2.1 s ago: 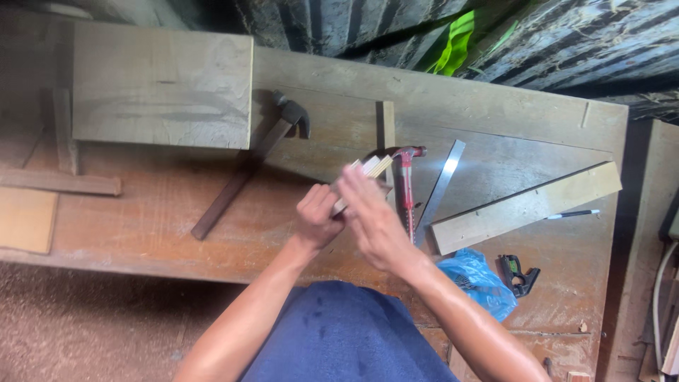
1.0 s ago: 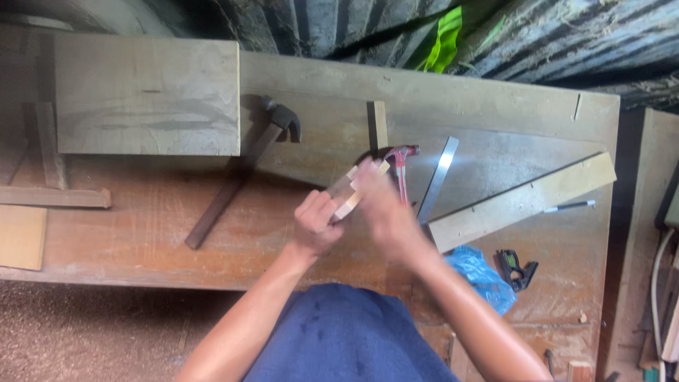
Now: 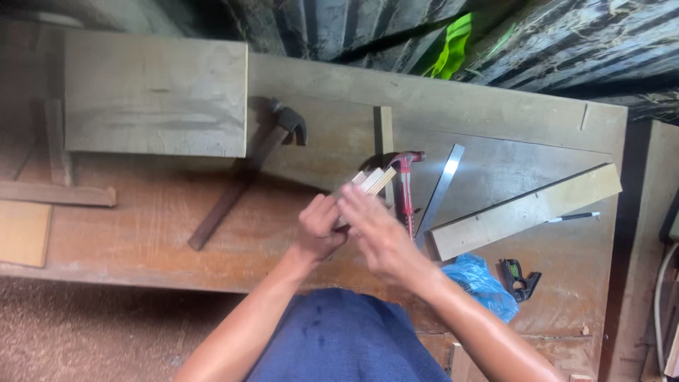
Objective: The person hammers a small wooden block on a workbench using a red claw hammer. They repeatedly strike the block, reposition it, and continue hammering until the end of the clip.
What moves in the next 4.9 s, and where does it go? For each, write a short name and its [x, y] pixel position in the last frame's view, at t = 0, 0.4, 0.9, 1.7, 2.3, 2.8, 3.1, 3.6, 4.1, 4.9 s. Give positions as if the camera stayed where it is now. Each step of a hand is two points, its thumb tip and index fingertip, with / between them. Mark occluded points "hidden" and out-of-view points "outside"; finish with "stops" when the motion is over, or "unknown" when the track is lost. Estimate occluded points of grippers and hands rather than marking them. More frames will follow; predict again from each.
small wooden block with cut corners: [366, 186] [356, 193] [356, 190] [339, 178] [351, 167] [374, 174] [353, 182] [374, 169] [351, 184] [353, 180]
folded brown sandpaper: hidden hidden hidden [418, 165] [402, 161] hidden hidden hidden hidden hidden
left hand: [351, 206]/[350, 199] [357, 217]/[345, 206] [350, 217]/[344, 209] [319, 162]/[315, 157] [339, 180]/[334, 177] [348, 202]/[344, 189] [349, 196]/[345, 183] [345, 195]/[346, 186] [346, 198]/[344, 185] [341, 202]/[336, 189]
right hand: [367, 216]/[358, 188] [364, 208]/[358, 180] [366, 209]/[360, 181] [411, 172]/[407, 165] [401, 171]/[406, 146] [355, 202]/[349, 169] [373, 189]/[372, 157] [368, 196]/[363, 164] [361, 196]/[358, 166] [361, 198]/[354, 167]

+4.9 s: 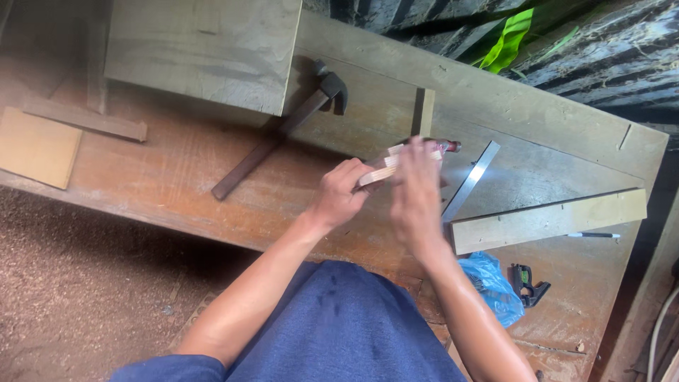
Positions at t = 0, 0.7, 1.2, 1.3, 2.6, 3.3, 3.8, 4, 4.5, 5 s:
small wooden block with cut corners: [386, 170] [379, 182] [379, 179] [388, 172] [396, 167] [393, 172] [404, 177] [398, 180] [392, 168] [356, 175]
folded brown sandpaper: hidden hidden hidden hidden hidden [430, 157] [437, 170] [440, 176] [447, 189] [468, 162]
left hand: [370, 189]/[367, 175] [376, 189]/[374, 177] [370, 190]/[370, 179] [373, 188]/[368, 179] [373, 187]/[371, 178] [376, 186]/[371, 176] [395, 197]/[398, 159] [391, 190]/[396, 159] [387, 182]/[378, 159] [340, 162]/[334, 156]
right hand: [392, 188]/[392, 156] [397, 184]/[397, 154] [396, 184]/[396, 153] [402, 177]/[406, 150] [383, 190]/[377, 157] [422, 169]/[427, 143] [433, 181]/[438, 157] [427, 181]/[429, 153] [471, 189]/[468, 166] [487, 159]/[471, 161]

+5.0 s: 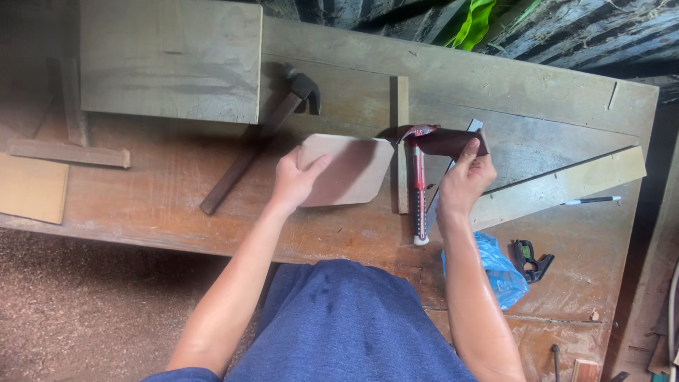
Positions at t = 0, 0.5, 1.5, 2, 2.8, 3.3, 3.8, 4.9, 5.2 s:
small wooden block with cut corners: [344, 170] [341, 167] [350, 172] [349, 180] [341, 180] [365, 180] [350, 186] [363, 183] [362, 175]
folded brown sandpaper: [453, 143] [454, 157] [376, 173] hidden hidden hidden hidden hidden hidden
left hand: [325, 159]/[320, 153] [322, 152]/[318, 146] [357, 186]/[348, 165] [355, 187]/[350, 171] stops
right hand: [472, 138]/[458, 142] [439, 152]/[453, 147] [384, 167]/[383, 162] [359, 185]/[357, 170] [362, 180]/[363, 177] [385, 161]/[378, 165] [376, 164]/[371, 168] [382, 163]/[380, 163] [377, 167]/[373, 170]

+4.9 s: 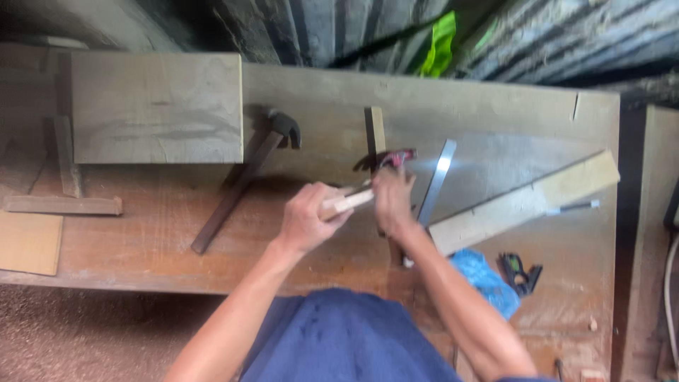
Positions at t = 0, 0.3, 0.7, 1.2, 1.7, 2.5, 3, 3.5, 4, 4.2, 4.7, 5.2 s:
small wooden block with cut corners: [348, 201] [346, 193] [347, 199] [344, 208] [340, 201] [335, 205] [348, 207] [336, 212] [344, 196] [340, 202] [350, 197] [350, 200]
right hand: [365, 180]/[364, 180] [360, 184]/[357, 187] [362, 177]/[362, 182] [362, 193]/[364, 196] [355, 198]/[356, 197] [358, 201]/[358, 200] [364, 189]/[364, 194] [356, 199]/[358, 199] [358, 192]/[358, 189] [358, 200]/[358, 201] [368, 179]/[367, 181] [385, 180]/[376, 185]

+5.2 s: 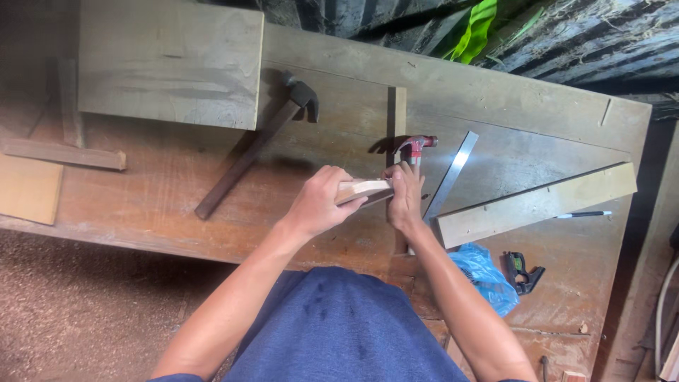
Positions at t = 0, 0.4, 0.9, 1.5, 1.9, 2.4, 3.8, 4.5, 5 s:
small wooden block with cut corners: [365, 191] [364, 188] [357, 199] [345, 183] [344, 192] [341, 175] [339, 163] [339, 167] [330, 178]
folded brown sandpaper: hidden [394, 167] [392, 180] [390, 192] [378, 216] [380, 206] [368, 127] [377, 130] hidden
left hand: [362, 201]/[350, 185] [367, 193]/[350, 178] [368, 189]/[366, 165] [366, 172]/[356, 127] [369, 178]/[361, 130] [376, 215]/[343, 166] [328, 175]/[327, 172] [331, 179]/[327, 176] [331, 182]/[327, 177]
right hand: [402, 175]/[389, 179] [390, 181]/[387, 159] [360, 192]/[352, 169] [392, 183]/[381, 189] [386, 197]/[372, 195] [385, 191]/[373, 190] [370, 132]/[371, 127] [373, 136]/[371, 130] [345, 138]/[345, 124]

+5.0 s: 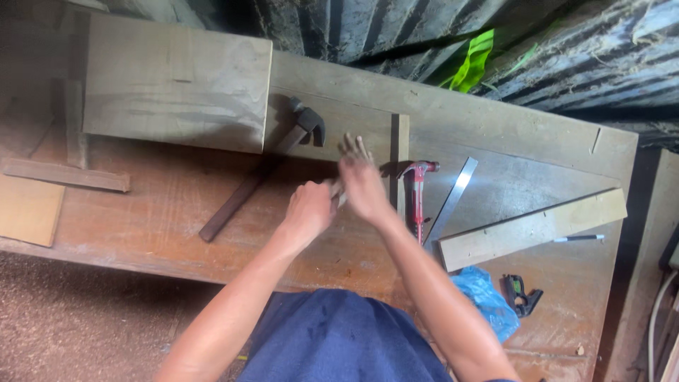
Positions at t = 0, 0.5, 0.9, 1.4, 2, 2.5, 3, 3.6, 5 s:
small wooden block with cut corners: [335, 192] [349, 207] [356, 204] [356, 206] [347, 186] [348, 187] [347, 183] [348, 183] [348, 176]
red claw hammer: [418, 208] [418, 208] [418, 208] [422, 192] [437, 199] [442, 191] [437, 174] [431, 202] [398, 203]
left hand: [336, 197]/[331, 191] [340, 220]/[343, 207] [345, 217]/[343, 209] [343, 220]/[345, 206] [340, 199]/[338, 190] [339, 199]/[337, 192] [337, 199]/[335, 193] [337, 192]/[332, 187] [341, 189]/[337, 187]
right hand: [351, 154]/[351, 140] [372, 193]/[365, 178] [393, 196]/[400, 177] [420, 199]/[423, 193] [428, 193]/[437, 218] [429, 179]/[433, 211] [423, 171]/[430, 201] [419, 187]/[420, 207] [394, 200]/[391, 206]

